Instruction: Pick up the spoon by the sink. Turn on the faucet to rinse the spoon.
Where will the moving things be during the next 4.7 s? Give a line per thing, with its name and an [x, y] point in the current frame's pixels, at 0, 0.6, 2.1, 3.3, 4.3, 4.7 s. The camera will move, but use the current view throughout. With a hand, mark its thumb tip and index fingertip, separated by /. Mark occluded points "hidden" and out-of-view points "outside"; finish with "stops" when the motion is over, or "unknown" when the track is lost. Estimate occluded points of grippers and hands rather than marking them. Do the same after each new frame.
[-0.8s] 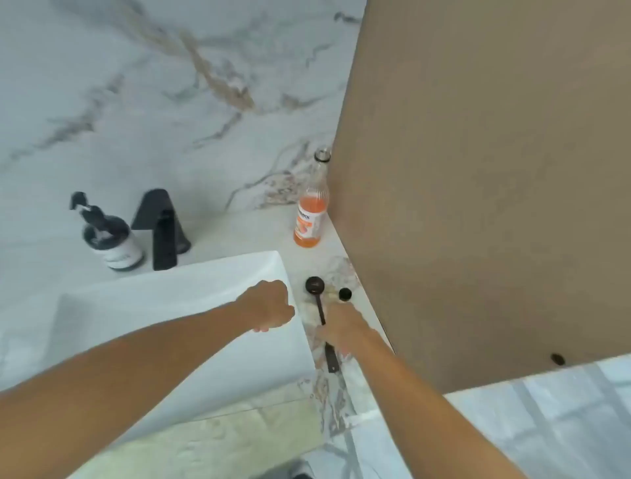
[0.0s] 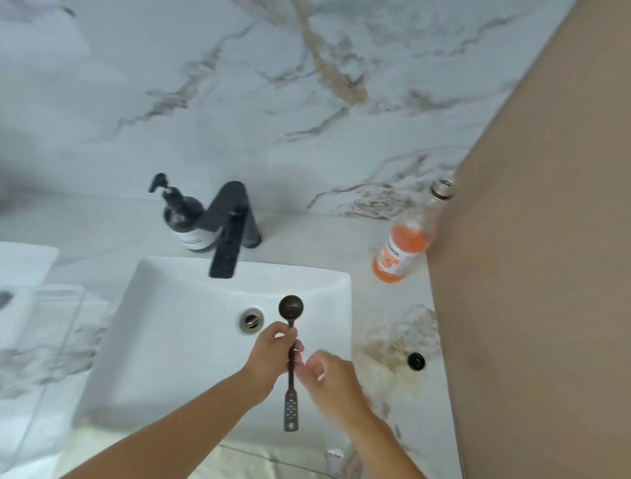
dark brown long-handled spoon: [291, 360] [230, 345] [247, 323] [200, 346] [208, 350] [203, 353]
black faucet lever handle: [224, 204] [225, 198] [238, 198] [238, 198] [227, 202] [223, 207]
left hand: [294, 333]/[293, 341] [235, 301]/[237, 322] [234, 287]/[240, 293] [223, 302]/[216, 332] [219, 314]/[225, 328] [213, 314]/[204, 357]
right hand: [298, 366]/[305, 376] [213, 193]/[211, 204] [238, 305]/[242, 331] [236, 287]/[240, 282] [230, 260]/[200, 224] [219, 283]/[208, 280]

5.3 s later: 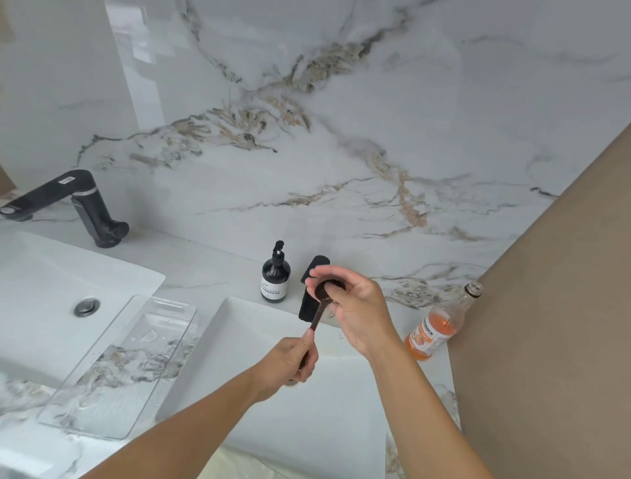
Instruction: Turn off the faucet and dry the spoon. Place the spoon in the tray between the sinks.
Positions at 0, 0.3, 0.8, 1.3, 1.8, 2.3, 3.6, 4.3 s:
dark brown long-handled spoon: [312, 330] [322, 307] [350, 299] [327, 345] [292, 357] [198, 346] [133, 368] [131, 366]
left hand: [317, 326]/[308, 366] [329, 313]/[339, 339] [345, 325]/[337, 344] [316, 357]/[318, 371] [281, 365]/[273, 372] [182, 368]/[173, 370] [134, 380]/[105, 388] [129, 369]/[117, 382]
right hand: [325, 291]/[313, 274] [326, 267]/[317, 240] [327, 279]/[351, 294] [328, 317]/[333, 322] [289, 331]/[296, 341] [201, 336]/[204, 335] [142, 362]/[138, 361] [143, 362]/[142, 361]

